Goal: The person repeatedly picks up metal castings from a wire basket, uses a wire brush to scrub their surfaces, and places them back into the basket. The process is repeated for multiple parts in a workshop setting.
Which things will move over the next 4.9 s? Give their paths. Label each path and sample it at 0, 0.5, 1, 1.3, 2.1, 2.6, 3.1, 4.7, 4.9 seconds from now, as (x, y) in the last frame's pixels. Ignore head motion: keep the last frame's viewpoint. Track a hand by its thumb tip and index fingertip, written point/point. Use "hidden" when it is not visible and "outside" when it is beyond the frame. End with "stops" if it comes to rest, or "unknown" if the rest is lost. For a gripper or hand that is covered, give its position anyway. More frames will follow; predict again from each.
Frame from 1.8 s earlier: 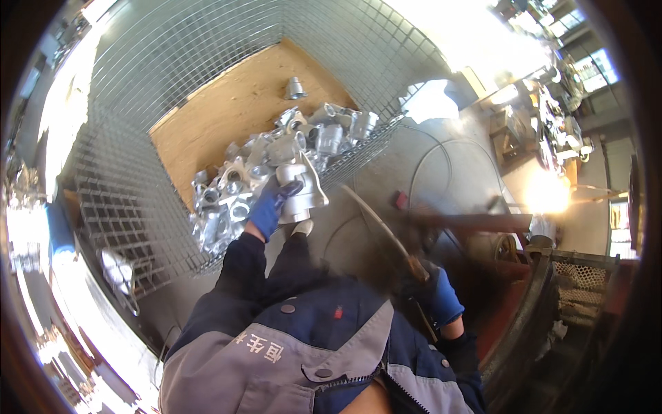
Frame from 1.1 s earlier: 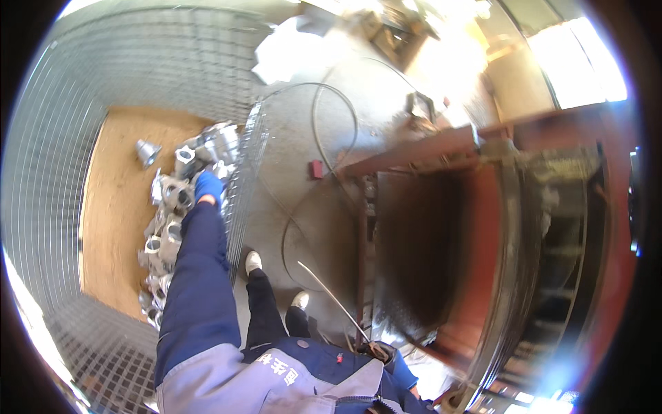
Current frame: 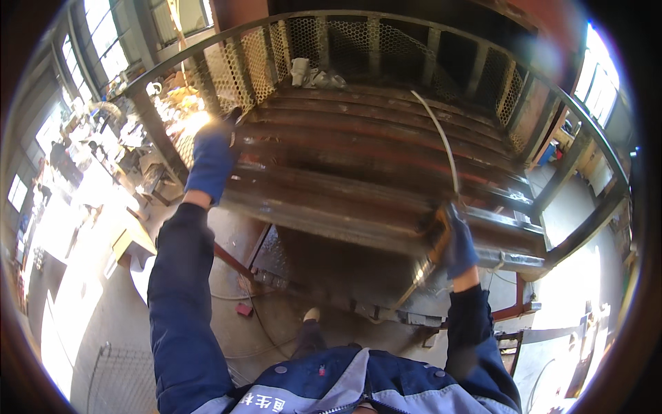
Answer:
air blow gun with long metal nozzle: (453, 210) (466, 230) (464, 240) (467, 239) (416, 269) (266, 339) (242, 373) (269, 361) (229, 331)
silver flanged metal casting: (327, 79) (334, 79) (337, 83) (340, 69) (202, 162) (167, 329) (163, 385) (164, 393) (160, 394)
left hand: (227, 131)/(230, 114) (334, 84)/(335, 76) (337, 88)/(335, 86) (337, 74)/(331, 73) (178, 185)/(198, 170) (168, 346)/(176, 331) (189, 392)/(181, 392) (171, 402)/(168, 395) (155, 393)/(147, 386)
right hand: (451, 208)/(437, 206) (457, 231)/(445, 230) (454, 233)/(447, 236) (457, 236)/(447, 237) (402, 287)/(391, 267) (281, 355)/(277, 339) (255, 389)/(251, 377) (274, 377)/(267, 367) (230, 353)/(218, 339)

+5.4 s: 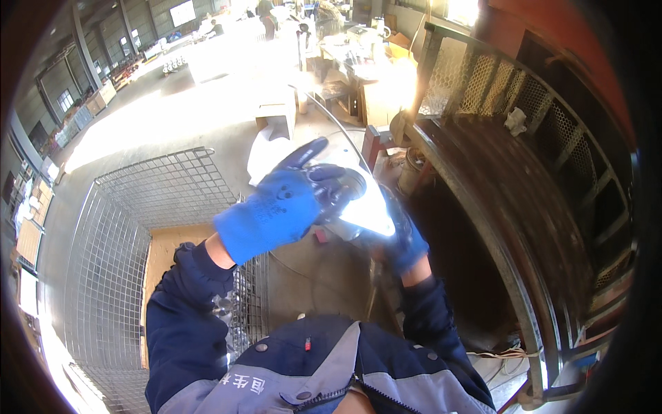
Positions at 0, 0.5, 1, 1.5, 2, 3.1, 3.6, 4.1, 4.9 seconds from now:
air blow gun with long metal nozzle: (381, 188) (367, 195) (395, 257) (342, 271) (329, 266) (299, 237) (325, 275) (295, 278) (301, 265)
silver flanged metal casting: (357, 206) (307, 191) (234, 216) (222, 225) (225, 231) (206, 246) (198, 283) (199, 319) (219, 273)
left hand: (319, 200)/(350, 191) (279, 234)/(270, 200) (246, 244)/(227, 228) (221, 251)/(207, 243) (212, 256)/(202, 250) (193, 265)/(180, 256) (221, 310)/(207, 301) (220, 343)/(209, 335) (218, 269)/(221, 278)
right hand: (372, 226)/(374, 201) (336, 229)/(347, 181) (382, 275)/(375, 259) (337, 291)/(336, 276) (325, 284)/(324, 267) (299, 252)/(294, 228) (333, 292)/(325, 277) (305, 301)/(297, 286) (298, 280)/(297, 270)

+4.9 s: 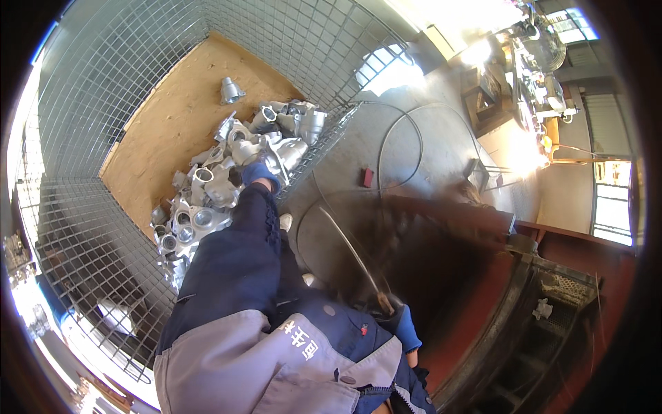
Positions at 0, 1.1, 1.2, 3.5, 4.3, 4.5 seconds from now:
air blow gun with long metal nozzle: (383, 300) (444, 363) (449, 374) (442, 399) outside (439, 398)
silver flanged metal casting: (543, 308) (543, 308) (543, 308) hidden (537, 270) (505, 235)
left hand: (264, 154)/(257, 162) (295, 150)/(299, 143) (316, 154)/(320, 144) (516, 352)/(522, 348) (544, 274)/(546, 280) (511, 241)/(516, 236)
right hand: (370, 311)/(375, 297) (439, 363)/(442, 353) (444, 373)/(447, 364) (450, 394)/(448, 391) (433, 413)/(438, 407) (431, 400)/(436, 394)

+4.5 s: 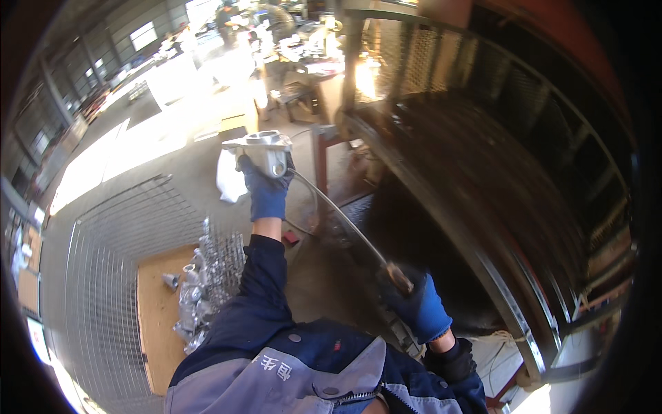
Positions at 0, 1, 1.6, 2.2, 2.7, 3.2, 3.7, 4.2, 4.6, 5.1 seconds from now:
air blow gun with long metal nozzle: (397, 276) (281, 293) (306, 312) (334, 287) (312, 295) (312, 294) (305, 291) (303, 287) (287, 329) (225, 331)
silver flanged metal casting: (263, 152) (179, 259) (172, 275) (179, 315) (190, 331) (187, 337) (179, 349) (183, 368) (198, 388) (188, 380)
left hand: (238, 155)/(260, 143) (164, 271)/(167, 262) (172, 289)/(165, 281) (191, 334)/(175, 287) (204, 349)/(184, 307) (199, 350)/(178, 316) (195, 360)/(167, 340) (212, 381)/(186, 365) (219, 398)/(203, 398) (205, 394)/(198, 393)
right hand: (383, 290)/(385, 278) (270, 312)/(272, 300) (303, 327)/(298, 310) (329, 312)/(323, 295) (316, 320)/(313, 304) (315, 311)/(309, 295) (308, 308)/(302, 295) (311, 314)/(297, 301) (298, 342)/(284, 327) (234, 346)/(228, 333)

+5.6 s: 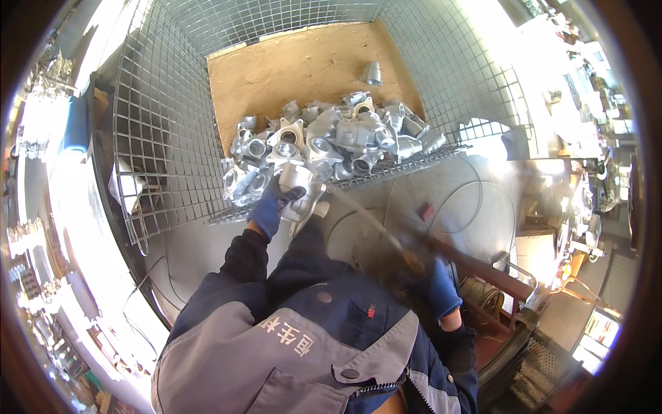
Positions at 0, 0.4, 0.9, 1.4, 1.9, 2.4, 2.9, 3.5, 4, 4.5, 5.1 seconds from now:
air blow gun with long metal nozzle: (411, 260) (401, 228) (365, 191) (322, 180) (302, 136) (265, 114) (253, 123) (256, 155) (257, 140) (286, 141) (276, 197)
silver flanged metal casting: (299, 190) (245, 166) (256, 168) stops
left hand: (297, 192)/(292, 179) (256, 170)/(241, 165) (262, 175)/(235, 162) (133, 177)/(123, 180) (136, 176)/(123, 173) (143, 192)/(133, 185) (138, 191)/(126, 184) (138, 187)/(126, 180) (138, 188)/(128, 181) (138, 186)/(128, 182) (135, 180)/(123, 177)
right hand: (397, 283)/(400, 267) (390, 243)/(398, 223) (360, 206)/(358, 185) (331, 181)/(330, 178) (295, 146)/(309, 154) (260, 126)/(277, 125) (251, 135)/(263, 130) (250, 162)/(258, 158) (252, 145)/(260, 136) (281, 144)/(293, 144) (276, 212)/(282, 201)

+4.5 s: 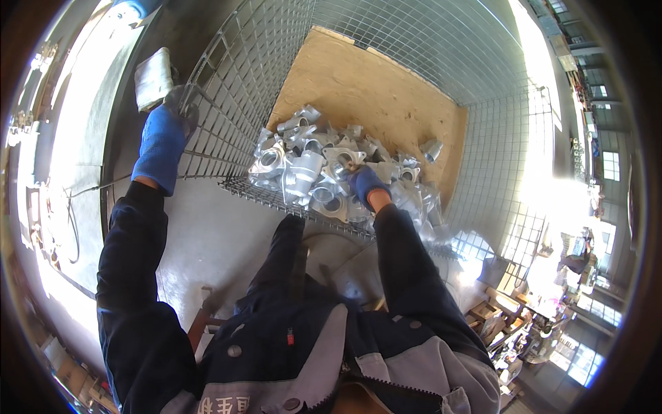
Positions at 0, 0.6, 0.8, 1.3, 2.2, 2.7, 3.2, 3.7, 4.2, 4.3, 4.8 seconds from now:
air blow gun with long metal nozzle: (349, 167) (311, 212) (329, 218) (362, 219) (383, 256) (395, 267) (435, 227) (424, 205) (420, 184) (420, 188) (446, 215)
left hand: (190, 108)/(179, 92) (187, 94)/(174, 80) (186, 89)/(176, 82) (178, 86)/(168, 67) (174, 88)/(171, 73) (165, 91)/(161, 77) (158, 95)/(158, 83) (143, 115)/(145, 105) (127, 122)/(131, 117) (126, 122)/(130, 122) (143, 106)/(142, 110)
right hand: (344, 167)/(351, 173) (303, 226)/(312, 218) (323, 226)/(330, 214) (359, 219)/(365, 217) (378, 262)/(387, 255) (386, 272)/(387, 273) (426, 221)/(426, 225) (416, 209)/(416, 208) (414, 186)/(413, 191) (414, 187)/(414, 193) (439, 214)/(434, 219)

